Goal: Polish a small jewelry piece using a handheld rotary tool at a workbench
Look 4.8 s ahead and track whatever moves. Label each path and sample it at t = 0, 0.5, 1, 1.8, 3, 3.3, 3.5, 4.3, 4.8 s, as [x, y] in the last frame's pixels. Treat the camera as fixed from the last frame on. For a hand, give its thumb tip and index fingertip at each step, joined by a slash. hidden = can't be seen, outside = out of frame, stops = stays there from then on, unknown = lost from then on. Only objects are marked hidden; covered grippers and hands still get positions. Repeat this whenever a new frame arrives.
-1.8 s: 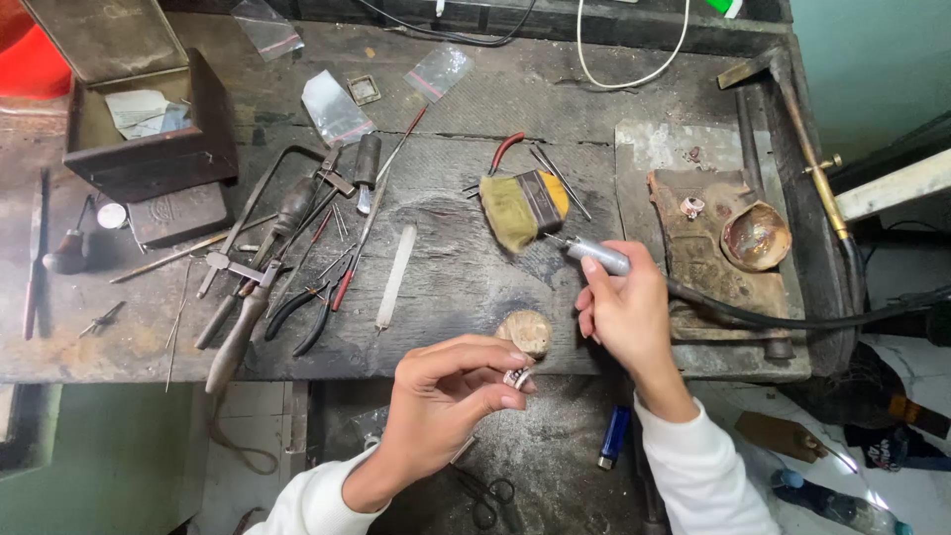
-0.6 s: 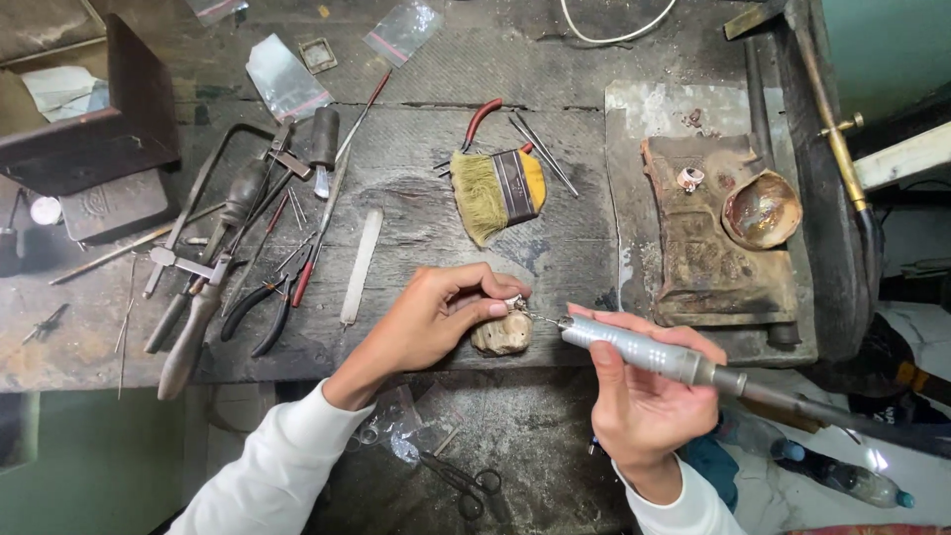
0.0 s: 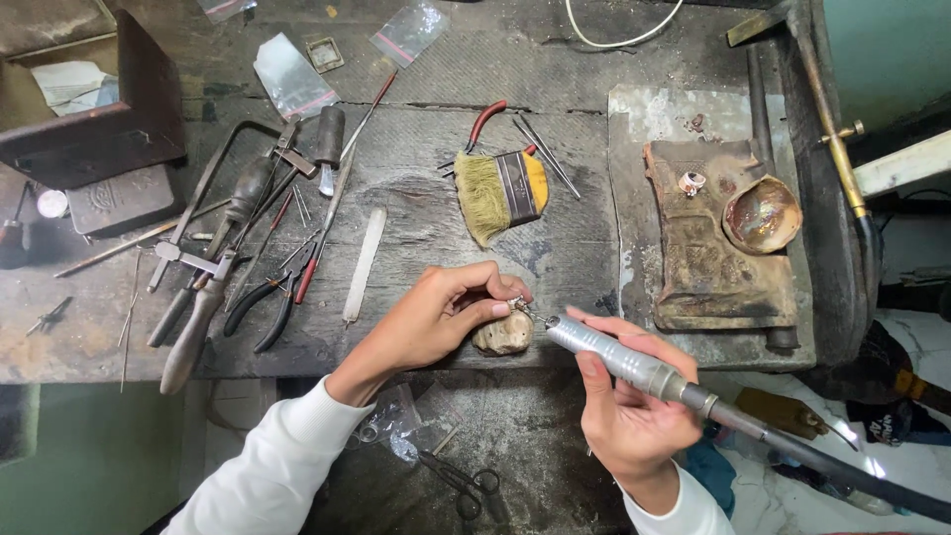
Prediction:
small silver ring: [519, 305] [520, 306] [520, 306] [507, 289] [493, 271] [493, 271] [493, 271] [496, 279] [500, 288]
silver rotary tool handpiece: [615, 357] [616, 355] [615, 352] [645, 325] [636, 324] stops
left hand: [512, 305]/[501, 312] [510, 305]/[494, 314] [510, 306]/[495, 314] [502, 300]/[503, 269] [481, 274]/[498, 257] [483, 272]/[499, 259] [480, 272]/[499, 261] [497, 299]/[493, 243] [501, 305]/[497, 245]
right hand: [587, 358]/[627, 346] [568, 349]/[605, 333] [565, 349]/[603, 330] [634, 319]/[672, 311] [624, 319]/[666, 313] stops

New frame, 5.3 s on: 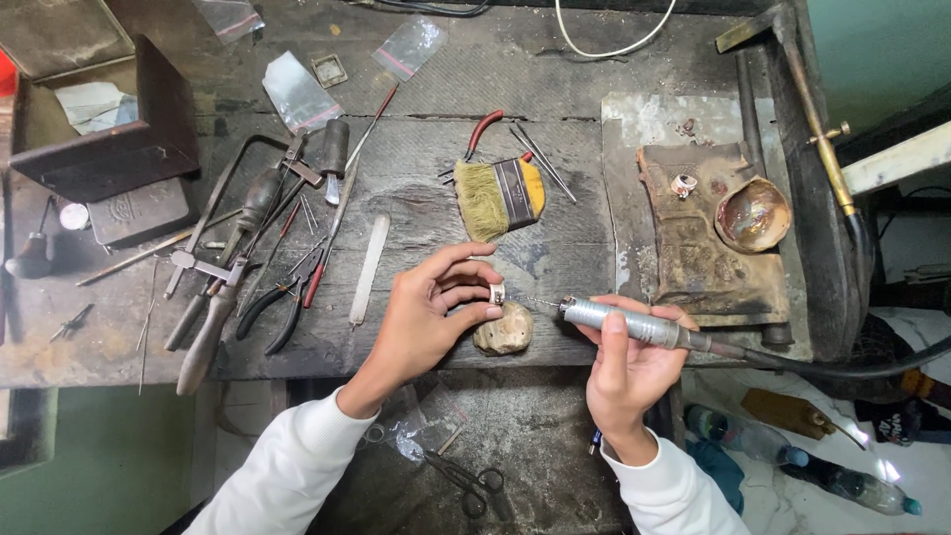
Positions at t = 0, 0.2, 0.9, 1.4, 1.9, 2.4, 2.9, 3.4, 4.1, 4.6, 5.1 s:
small silver ring: [496, 294] [496, 293] [497, 295] [474, 279] [473, 280] [473, 280] [473, 280] [509, 297] [517, 298] [521, 306] [518, 306]
silver rotary tool handpiece: [626, 324] [624, 324] [624, 323] [625, 323] [624, 334] [619, 337] [629, 337] [638, 331] [638, 333] [632, 350] [631, 350]
white wax candle stick: [369, 269] [369, 269] [369, 269] [369, 269] [421, 281] [487, 341] [375, 255] [357, 260] stops
left hand: [501, 312]/[492, 247] [502, 311]/[492, 248] [502, 314]/[494, 253] [480, 292]/[479, 271] [430, 282]/[429, 266] [499, 331]/[511, 318] [418, 263]/[409, 219] [499, 303]/[518, 274] [508, 298]/[519, 285] [509, 302]/[501, 311] [508, 303]/[490, 310]
right hand: [614, 313]/[655, 312] [615, 312]/[656, 311] [614, 311]/[657, 310] [615, 318]/[652, 313] [617, 338]/[647, 331] [611, 341]/[642, 332] [623, 337]/[654, 333] [633, 327]/[667, 321] [634, 330]/[668, 319] [614, 342]/[667, 346] [613, 342]/[668, 346]

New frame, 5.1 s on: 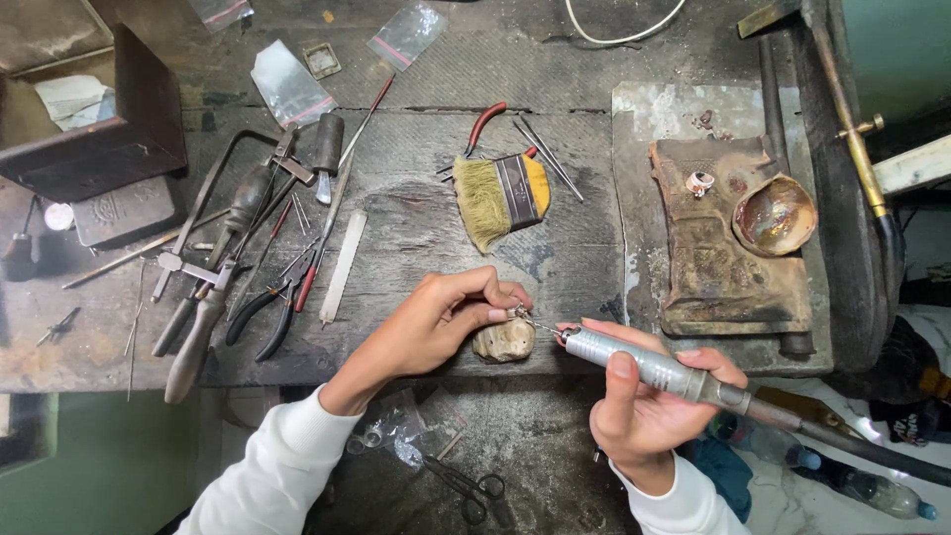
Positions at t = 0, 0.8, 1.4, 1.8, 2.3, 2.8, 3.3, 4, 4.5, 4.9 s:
silver rotary tool handpiece: [639, 364] [628, 359] [627, 358] [626, 360] [623, 361] [620, 361] [623, 352] [663, 379] [645, 373] [628, 360]
left hand: [508, 309]/[489, 316] [508, 311]/[487, 319] [508, 312]/[494, 321] [510, 311]/[497, 320] [509, 309]/[495, 321] [509, 309]/[495, 321] [510, 311]/[492, 322] [509, 309]/[497, 316] [511, 311]/[520, 299] [509, 312]/[495, 318]
right hand: [620, 354]/[680, 361] [603, 352]/[667, 356] [602, 351]/[663, 357] [601, 351]/[663, 361] [588, 350]/[660, 354] [574, 346]/[606, 331] [577, 340]/[599, 322] [622, 355]/[688, 354] [613, 367]/[662, 364] [597, 353]/[641, 347]

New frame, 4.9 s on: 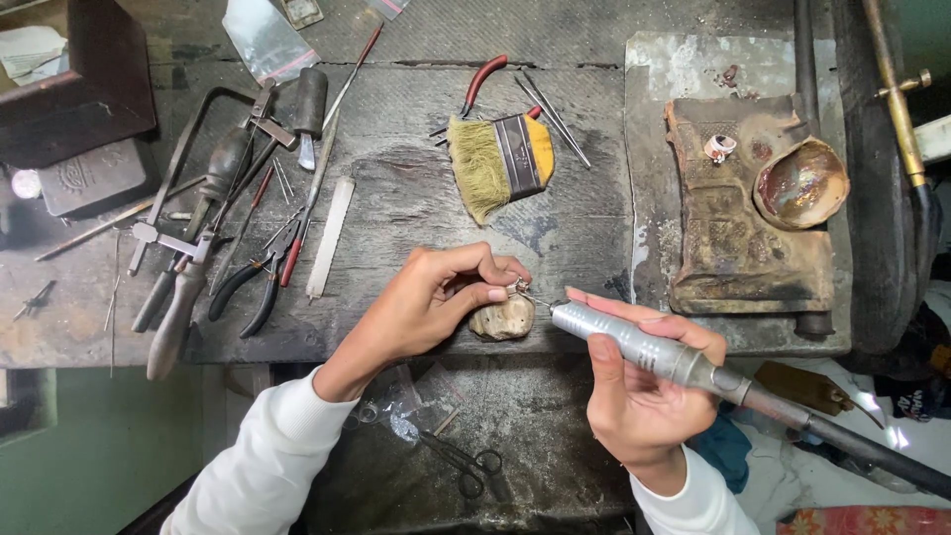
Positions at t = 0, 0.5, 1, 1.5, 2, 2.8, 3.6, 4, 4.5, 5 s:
small silver ring: [519, 285] [520, 285] [519, 287] [516, 287] [515, 286] [496, 282] [497, 281] [497, 282] [504, 281] [514, 285]
silver rotary tool handpiece: [633, 343] [631, 334] [630, 338] [679, 365] [674, 359] [658, 350] [652, 345] [650, 345] [653, 342] [642, 345]
left hand: [506, 289]/[490, 295] [506, 290]/[489, 299] [507, 290]/[490, 299] [509, 289]/[491, 296] [505, 286]/[500, 288] [496, 300]/[479, 268] [497, 297]/[482, 269] [495, 298]/[480, 271] [495, 286]/[501, 271] [506, 285]/[488, 294]
right hand: [599, 336]/[648, 330] [575, 326]/[618, 308] [572, 326]/[610, 304] [637, 348]/[714, 354] [636, 344]/[715, 359] [625, 339]/[698, 346] [623, 335]/[690, 344] [623, 338]/[689, 344] [639, 344]/[695, 339] [621, 339]/[674, 336]

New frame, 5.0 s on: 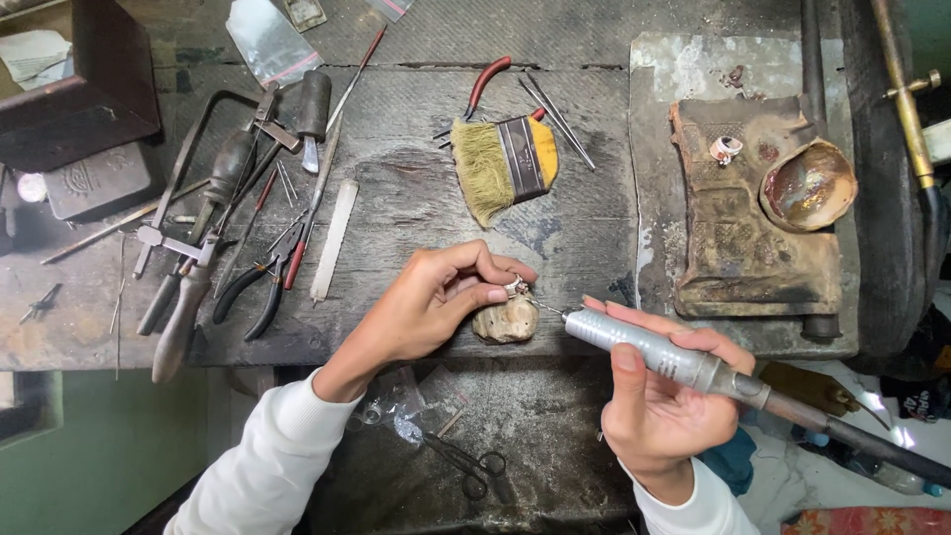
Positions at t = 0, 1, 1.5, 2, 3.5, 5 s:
silver rotary tool handpiece: [646, 349] [636, 333] [634, 336] [635, 338] [678, 355] [649, 318]
left hand: [510, 288]/[491, 297] [507, 291]/[488, 296] [506, 291]/[488, 298] [508, 291]/[489, 298] [510, 288]/[503, 290] [503, 291]/[485, 266]
right hand: [625, 343]/[679, 340] [600, 323]/[647, 313] [587, 329]/[630, 313] [580, 329]/[623, 311] [640, 345]/[705, 349] [624, 313]/[672, 312]

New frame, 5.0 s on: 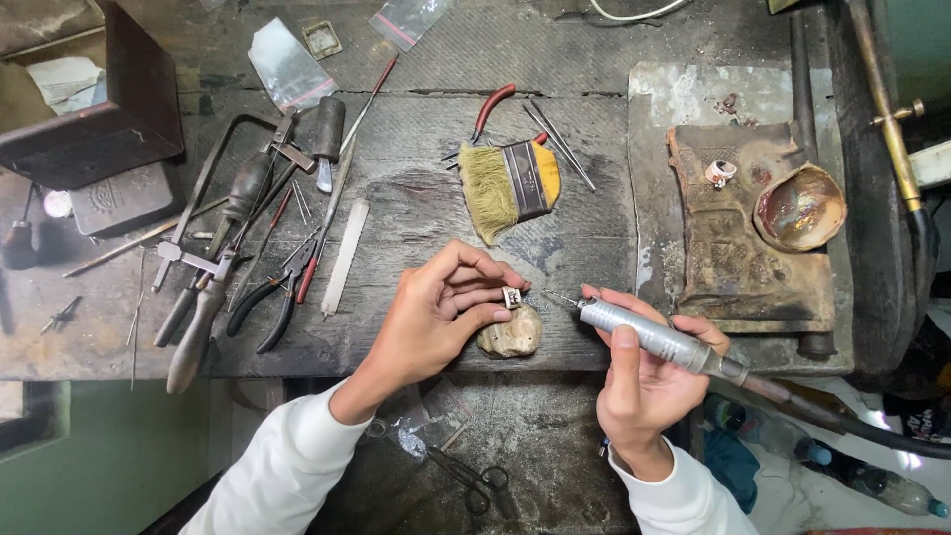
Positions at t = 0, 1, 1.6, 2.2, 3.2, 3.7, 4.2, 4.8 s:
small silver ring: [511, 297] [512, 299] [510, 296] [493, 274] [517, 301] stops
silver rotary tool handpiece: [648, 334] [645, 336] [645, 336] [646, 336] [652, 351] [634, 356] [638, 341] [665, 364]
left hand: [507, 307]/[490, 283] [506, 308]/[494, 284] [507, 310]/[493, 285] [480, 272]/[502, 256] [506, 304]/[520, 290] [515, 310]/[496, 316] stops
right hand: [624, 329]/[671, 329] [622, 329]/[672, 329] [623, 330]/[668, 330] [622, 330]/[671, 330] [627, 345]/[682, 343] [602, 349]/[667, 351] [581, 336]/[632, 319] [621, 353]/[670, 344]

